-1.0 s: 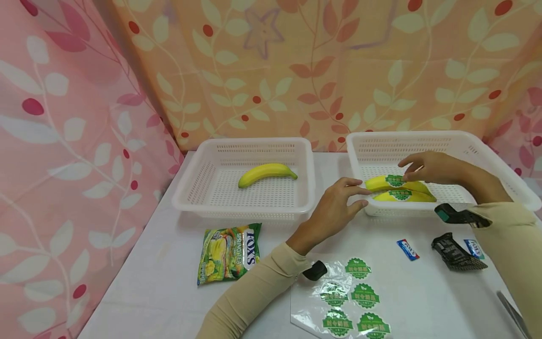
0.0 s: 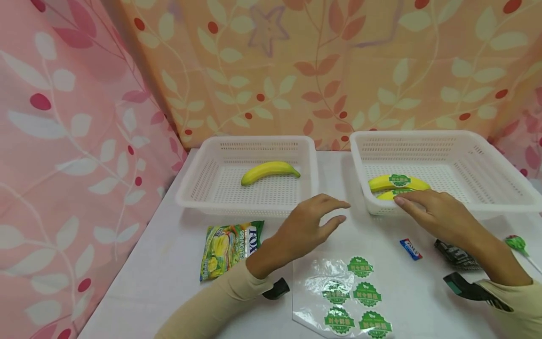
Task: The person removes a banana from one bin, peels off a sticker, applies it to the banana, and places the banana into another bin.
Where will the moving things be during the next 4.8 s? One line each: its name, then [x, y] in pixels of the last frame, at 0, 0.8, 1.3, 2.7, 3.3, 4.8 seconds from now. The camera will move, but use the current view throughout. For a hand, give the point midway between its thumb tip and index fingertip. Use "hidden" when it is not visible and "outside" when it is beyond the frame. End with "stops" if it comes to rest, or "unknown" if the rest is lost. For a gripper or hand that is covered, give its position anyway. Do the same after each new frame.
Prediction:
yellow banana: [270, 169] [270, 169] [270, 169] [266, 171] [264, 176] [333, 226]
left hand: [347, 215] [291, 209] [283, 210] [275, 210] stops
right hand: [398, 201] [393, 198] [328, 170] [271, 169] [275, 177] [349, 230]

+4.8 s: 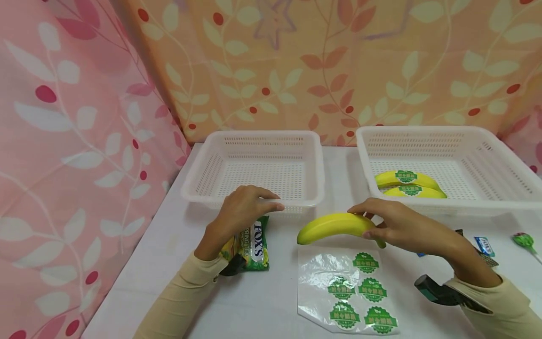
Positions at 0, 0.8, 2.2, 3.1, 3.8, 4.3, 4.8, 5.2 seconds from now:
round green sticker: [366, 263] [366, 263] [361, 258] [357, 248] [365, 235] [347, 231] [346, 226] [346, 223]
glossy sheet of green stickers: [346, 290] [346, 290] [343, 286] [335, 277] [341, 283] stops
left hand: [281, 204] [326, 237] [343, 264] [344, 251] [358, 239] [348, 226] [344, 224] [343, 226]
right hand: [356, 227] [357, 226] [358, 242] [359, 262] [373, 240] [355, 247] [358, 229] [356, 225]

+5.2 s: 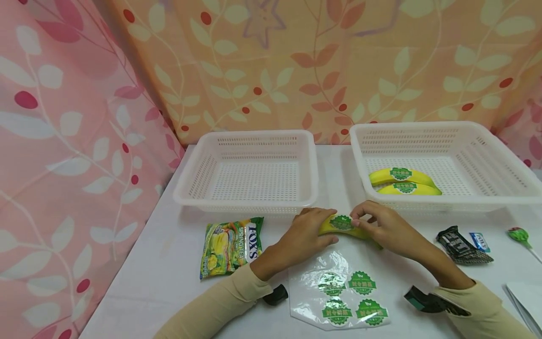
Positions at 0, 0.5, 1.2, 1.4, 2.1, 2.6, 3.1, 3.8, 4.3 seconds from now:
yellow banana: [342, 225] [341, 230] [340, 231] [340, 230] [339, 230] [340, 230] [339, 229] [346, 234] [361, 232]
round green sticker: [341, 222] [338, 229] [336, 229] [337, 229] [337, 230] [336, 230] [336, 228] [343, 233] [359, 231]
left hand: [338, 226] [337, 228] [336, 227] [335, 225] [335, 226] [334, 231] [332, 230] [373, 205] [373, 190]
right hand: [351, 224] [349, 230] [342, 226] [335, 230] [336, 234] [338, 233] [344, 232] [355, 241] [375, 240]

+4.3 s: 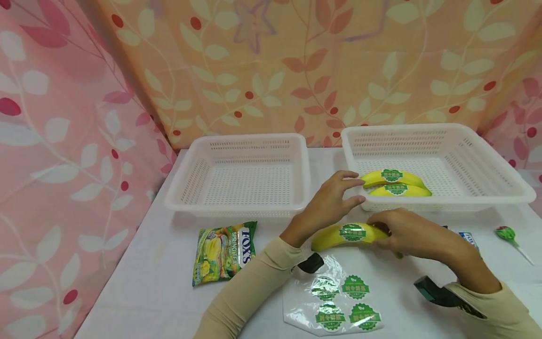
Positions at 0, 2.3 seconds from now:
yellow banana: [354, 234] [388, 166]
round green sticker: [352, 233] [387, 164]
right hand: [368, 241] [404, 164]

